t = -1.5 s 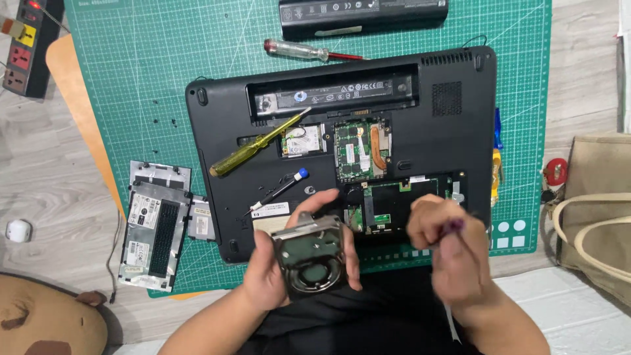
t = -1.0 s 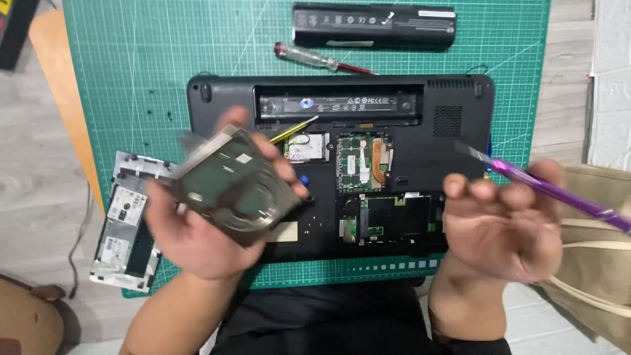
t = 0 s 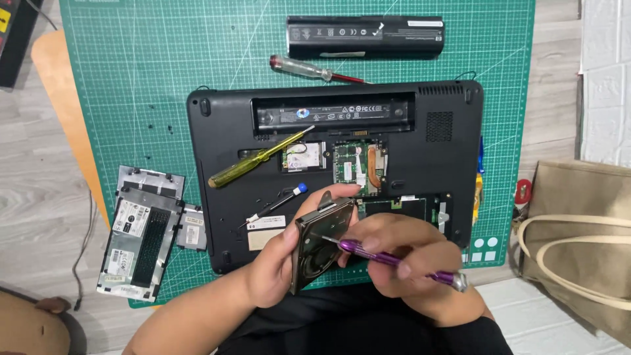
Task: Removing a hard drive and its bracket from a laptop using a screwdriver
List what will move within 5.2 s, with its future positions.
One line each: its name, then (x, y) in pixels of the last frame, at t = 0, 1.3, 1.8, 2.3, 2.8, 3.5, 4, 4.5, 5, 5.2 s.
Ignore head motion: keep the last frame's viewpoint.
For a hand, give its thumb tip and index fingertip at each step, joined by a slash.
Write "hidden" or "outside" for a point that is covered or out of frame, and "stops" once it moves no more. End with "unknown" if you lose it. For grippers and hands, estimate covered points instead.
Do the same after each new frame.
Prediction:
metal hard drive with bracket: (321, 245) (305, 263) (300, 327) (282, 345) (278, 345) (294, 312) (302, 308) (293, 312) (286, 310) (285, 308)
purple precision screwdriver: (389, 259) (372, 325) outside outside outside (356, 340) (356, 325) (346, 312) (342, 295) (339, 295)
left hand: (296, 223)/(356, 190) (291, 312)/(331, 230) outside/(324, 282) outside/(302, 309) outside/(303, 302) outside/(315, 271) (291, 335)/(322, 261) (282, 329)/(312, 256) (280, 332)/(304, 253) (280, 326)/(303, 250)
right hand: (375, 272)/(398, 269) (375, 337)/(421, 341) outside outside/(384, 345) outside/(357, 341) (359, 350)/(359, 321) (357, 345)/(364, 306) (363, 324)/(355, 309) (349, 299)/(344, 279) (349, 296)/(349, 286)

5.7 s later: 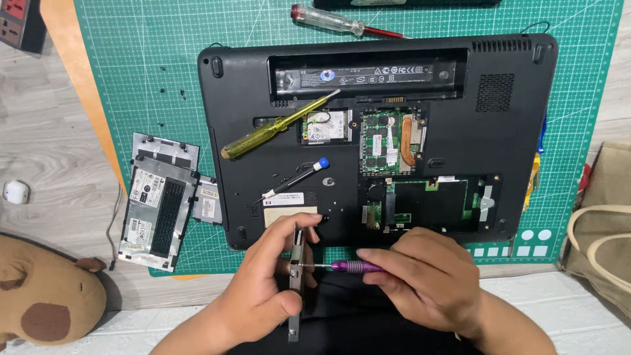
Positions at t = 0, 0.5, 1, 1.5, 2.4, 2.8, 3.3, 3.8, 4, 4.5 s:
metal hard drive with bracket: (296, 282) (298, 280) (294, 272) (293, 270) (317, 256) (321, 251) (319, 251) (267, 263) (261, 251) (280, 262)
purple precision screwdriver: (359, 266) (361, 264) (356, 251) (358, 248) (381, 203) (382, 202) (390, 202) (382, 233) (369, 239) (373, 254)
left hand: (290, 303)/(317, 220) (291, 298)/(318, 219) (289, 282)/(311, 209) (290, 273)/(309, 207) (332, 278)/(337, 199) (336, 271)/(336, 194) (335, 271)/(332, 196) (238, 264)/(298, 201) (220, 225)/(286, 182) (239, 252)/(307, 203)
right hand: (366, 272)/(364, 251) (366, 276)/(363, 252) (360, 255)/(362, 237) (363, 252)/(361, 235) (398, 206)/(393, 197) (397, 206)/(392, 196) (402, 209)/(400, 196) (387, 238)/(391, 223) (372, 243)/(376, 228) (382, 262)/(386, 242)

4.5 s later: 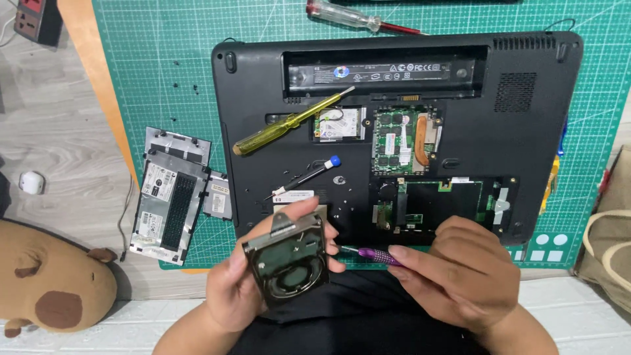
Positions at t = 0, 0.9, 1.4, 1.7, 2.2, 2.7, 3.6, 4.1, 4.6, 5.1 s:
metal hard drive with bracket: (288, 263) (301, 271) (301, 275) (302, 275) (313, 303) (299, 300) (314, 299) stops
purple precision screwdriver: (382, 257) (381, 252) (384, 257) (383, 259) (386, 276) (367, 279) (378, 256) (384, 269) (376, 261) (379, 258)
left hand: (247, 253)/(316, 204) (270, 262)/(330, 216) (271, 266)/(332, 220) (271, 268)/(333, 223) (305, 352)/(329, 256) (290, 354)/(303, 248) (305, 349)/(320, 248) outside/(321, 255) outside/(316, 246) outside/(323, 257)
right hand: (390, 265)/(395, 246) (389, 263)/(390, 242) (393, 267)/(394, 246) (392, 268)/(394, 249) (414, 281)/(398, 265) (368, 286)/(374, 265) (393, 251)/(389, 246) (391, 284)/(403, 269) (385, 262)/(389, 253) (384, 263)/(384, 245)

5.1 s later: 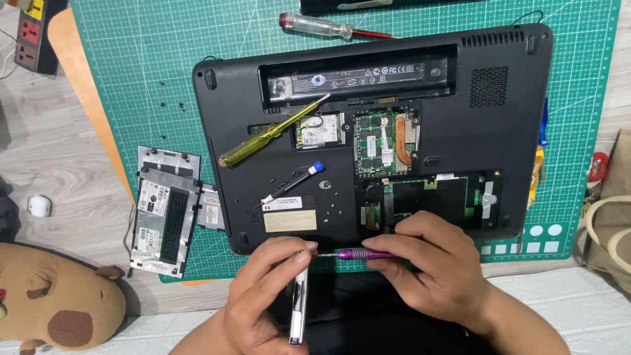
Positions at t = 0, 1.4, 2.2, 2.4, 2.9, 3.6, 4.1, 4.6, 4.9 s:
metal hard drive with bracket: (299, 300) (295, 278) (314, 277) (324, 280) (330, 272) (331, 270) (326, 276) (243, 298) (259, 284)
purple precision screwdriver: (365, 254) (360, 241) (381, 228) (380, 230) (381, 229) (386, 229) (395, 227) (388, 267) (382, 335)
left hand: (296, 354)/(306, 256) (293, 329)/(270, 224) (324, 283)/(331, 237) (333, 287)/(339, 242) (336, 279)/(338, 232) (336, 278)/(339, 229) (340, 282)/(336, 230) (182, 294)/(246, 237) (191, 244)/(261, 211)
right hand: (369, 259)/(369, 241) (363, 247)/(362, 228) (387, 235)/(385, 220) (387, 237)/(385, 223) (387, 235)/(387, 222) (394, 237)/(392, 221) (402, 235)/(400, 217) (405, 265)/(393, 254) (343, 335)/(369, 304)

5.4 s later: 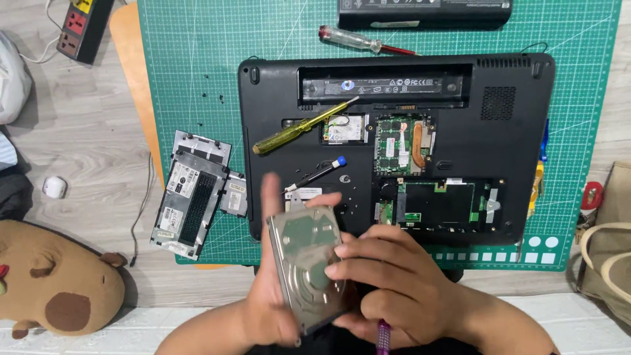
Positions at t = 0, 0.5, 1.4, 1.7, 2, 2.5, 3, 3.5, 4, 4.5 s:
metal hard drive with bracket: (311, 270) (326, 296) (345, 298) (348, 285) (339, 271) (333, 279) (324, 274) (329, 268) (327, 267) (319, 275)
purple precision screwdriver: (384, 335) (404, 349) outside (402, 350) (419, 344) (495, 340) (531, 282) (502, 286) (397, 339) (367, 343)
left hand: (283, 238)/(305, 190) outside/(313, 228) outside/(340, 224) (357, 351)/(342, 211) (348, 342)/(331, 195) (327, 349)/(321, 190) (316, 336)/(320, 188) (326, 331)/(321, 191) (334, 335)/(309, 197) (337, 353)/(295, 226)
right hand: (339, 321)/(367, 310) (354, 342)/(376, 325) (364, 347)/(391, 337) (364, 337)/(387, 322) (367, 323)/(404, 318) (411, 311)/(453, 316) (444, 267)/(479, 275) (418, 275)/(462, 291) (349, 317)/(385, 317) (354, 351)/(363, 321)

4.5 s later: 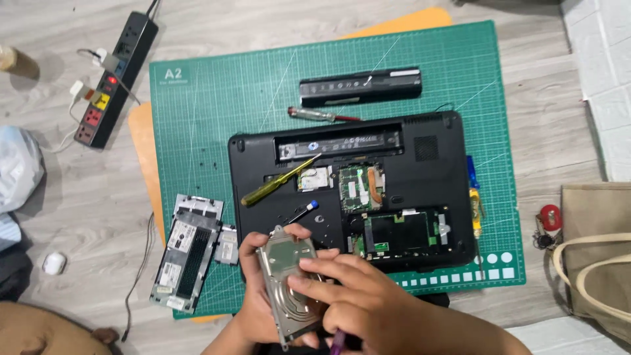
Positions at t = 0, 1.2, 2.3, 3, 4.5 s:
metal hard drive with bracket: (292, 286) (332, 229) (340, 245) (341, 244) (344, 239)
purple precision screwdriver: (337, 343) (396, 193) (394, 214) (389, 212) (389, 202)
left hand: (308, 347)/(269, 246) (320, 214)/(334, 196) (338, 236)/(345, 210) (338, 238)/(343, 209) (337, 258)/(342, 200)
right hand: (324, 347)/(335, 327) (365, 208)/(367, 195) (360, 214)/(366, 224) (358, 214)/(368, 225) (362, 209)/(365, 211)

